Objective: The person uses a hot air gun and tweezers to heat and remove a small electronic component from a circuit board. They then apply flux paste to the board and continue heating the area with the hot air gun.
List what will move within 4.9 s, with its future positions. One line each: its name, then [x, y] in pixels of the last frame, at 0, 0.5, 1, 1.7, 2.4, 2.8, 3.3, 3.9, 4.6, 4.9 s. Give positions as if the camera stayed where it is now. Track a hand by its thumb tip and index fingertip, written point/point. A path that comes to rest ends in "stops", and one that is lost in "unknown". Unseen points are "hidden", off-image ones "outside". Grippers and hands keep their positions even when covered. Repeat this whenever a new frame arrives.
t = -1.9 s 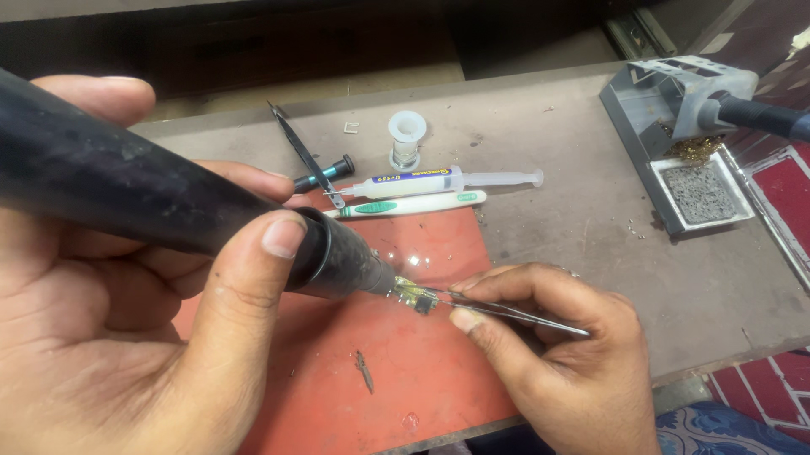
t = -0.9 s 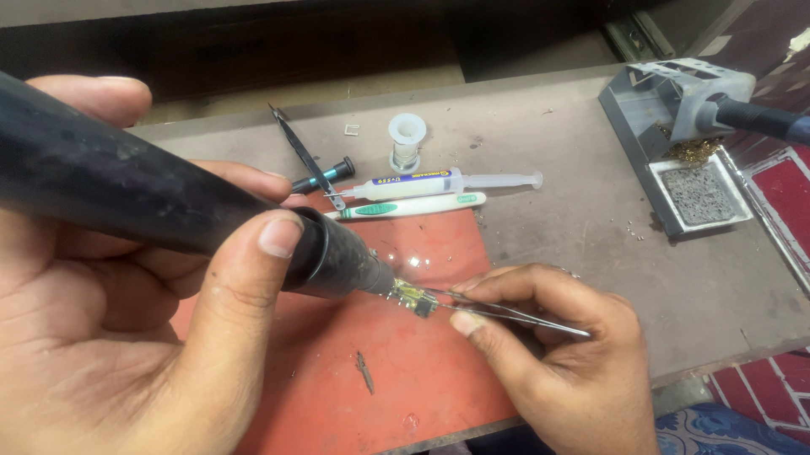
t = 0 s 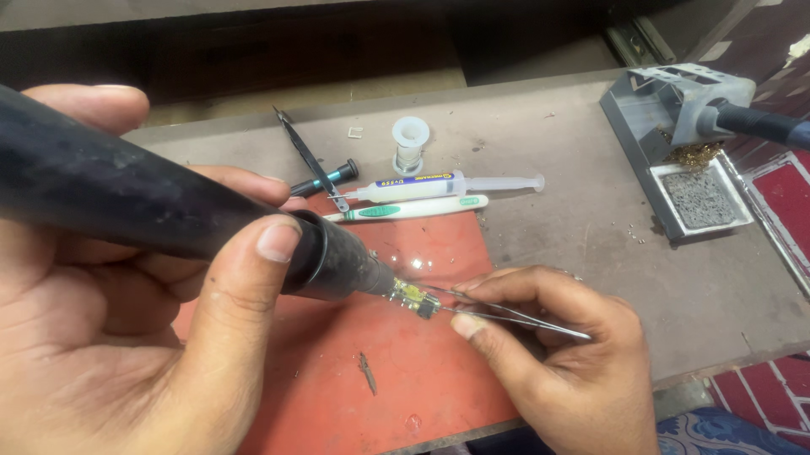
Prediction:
black hot air gun: [172, 209] [165, 205] [102, 178] [4, 164] outside outside outside [12, 146] [90, 165] [125, 170]
silver tweezers: [509, 313] [513, 309] [481, 254] [426, 209] stops
long dark steel tweezers: [309, 158] [309, 158] [309, 158] [309, 158] [289, 131] [297, 130] [277, 73] [481, 182] [542, 217] [526, 274]
left hand: [280, 230]/[125, 105] [272, 230]/[118, 101] [234, 201]/[40, 60] [179, 164]/outside [130, 161]/outside [147, 151]/outside [151, 144]/outside [193, 156]/outside [243, 177]/[38, 63] [260, 188]/[82, 77]
right hand: [462, 320]/[468, 297] [474, 322]/[480, 296] [484, 271]/[494, 254] [441, 207]/[440, 196] [312, 145]/[339, 125] [313, 146]/[331, 123] [310, 103]/[315, 71] [495, 211]/[479, 175] [530, 239]/[533, 219] [514, 297]/[527, 271]

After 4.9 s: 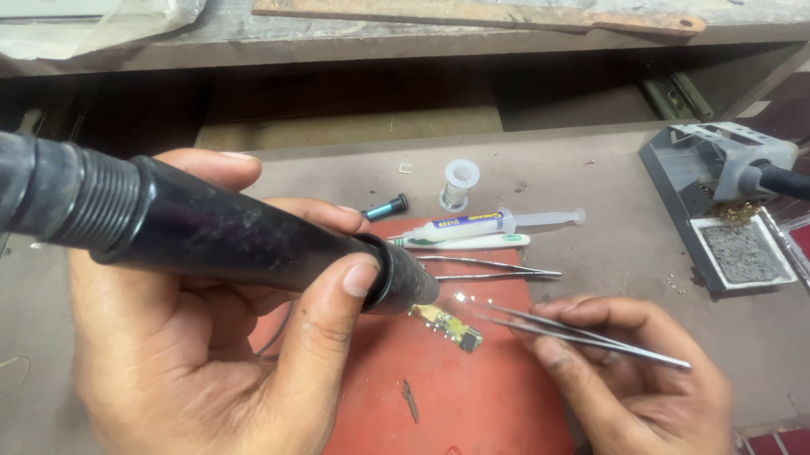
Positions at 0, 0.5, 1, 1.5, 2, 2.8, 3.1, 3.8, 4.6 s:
black hot air gun: [253, 241] [260, 243] [270, 255] [270, 252] [264, 253] [276, 256] [276, 255] [276, 248] [282, 252]
long dark steel tweezers: [576, 335] [563, 362] [553, 367] [552, 365] [549, 365] stops
left hand: [354, 256]/[230, 166] [357, 254]/[239, 162] [352, 265]/[248, 180] [353, 265]/[252, 177] [350, 267]/[248, 182] [357, 269]/[259, 183] [355, 268]/[260, 182] [357, 262]/[260, 172] [359, 267]/[267, 173]
right hand: [555, 349]/[568, 324] [541, 368]/[546, 343] [537, 377]/[540, 357] [534, 373]/[542, 348] [530, 374]/[537, 348] [530, 372]/[537, 350] [527, 371]/[535, 349] stops

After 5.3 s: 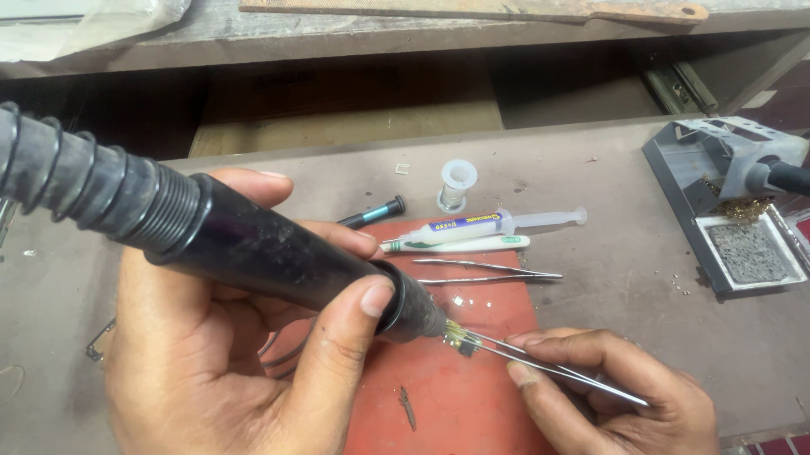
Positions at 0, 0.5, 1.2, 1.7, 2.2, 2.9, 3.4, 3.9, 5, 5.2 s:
black hot air gun: [286, 263] [281, 260] [286, 261] [283, 265] [280, 263] [288, 264] [301, 264] [293, 264] [307, 259] [309, 262]
long dark steel tweezers: [551, 367] [549, 364] [549, 364] [561, 365] [609, 376] [527, 410] [526, 410] [537, 402] stops
left hand: [364, 274]/[270, 182] [360, 275]/[266, 184] [363, 281]/[271, 182] [360, 280]/[267, 185] [359, 279]/[264, 189] [365, 277]/[275, 185] [372, 282]/[285, 193] [367, 278]/[281, 188] [381, 281]/[295, 185] [386, 282]/[298, 188]
right hand: [526, 372]/[537, 349] [527, 371]/[535, 350] [526, 370]/[534, 348] [538, 366]/[546, 349] [570, 365]/[583, 349] [538, 427]/[541, 404] [544, 430]/[544, 410] [528, 390]/[557, 394] [525, 393]/[548, 397] [526, 392]/[550, 398]

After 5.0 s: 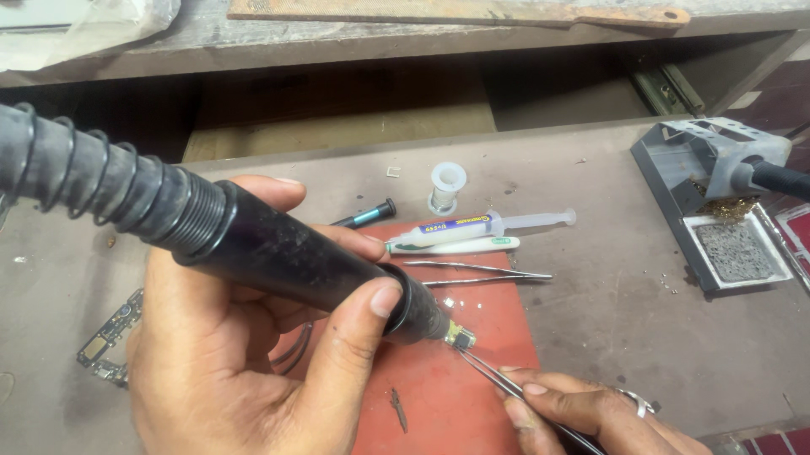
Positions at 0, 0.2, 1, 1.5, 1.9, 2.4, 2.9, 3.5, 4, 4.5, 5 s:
black hot air gun: [301, 264] [304, 267] [307, 260] [302, 261] [301, 263] [304, 260] [304, 261] [305, 259] [308, 256] [290, 256] [277, 264]
long dark steel tweezers: [529, 402] [529, 403] [546, 410] [564, 426] [616, 396] [630, 383] [578, 401] [573, 398] [637, 374] [631, 383] [590, 373]
small black component cover: [462, 341] [462, 341] [466, 353] [473, 371] [503, 340] [469, 345] [469, 345] [468, 343] [548, 298] [536, 309] [543, 308]
left hand: [375, 285]/[289, 192] [379, 285]/[292, 195] [377, 285]/[295, 194] [375, 284]/[291, 192] [373, 286]/[289, 192] [375, 282]/[291, 190] [372, 281]/[290, 190] [372, 281]/[290, 190] [375, 281]/[296, 187] [369, 276]/[274, 181] [353, 281]/[258, 185]
right hand: [520, 393]/[542, 396] [521, 392]/[544, 398] [531, 403]/[556, 409] [552, 415]/[576, 428] [605, 383]/[623, 387] [601, 352]/[616, 346] [547, 377]/[574, 392] [550, 374]/[568, 390] [616, 349]/[645, 366] [608, 361]/[642, 359] [554, 363]/[569, 352]

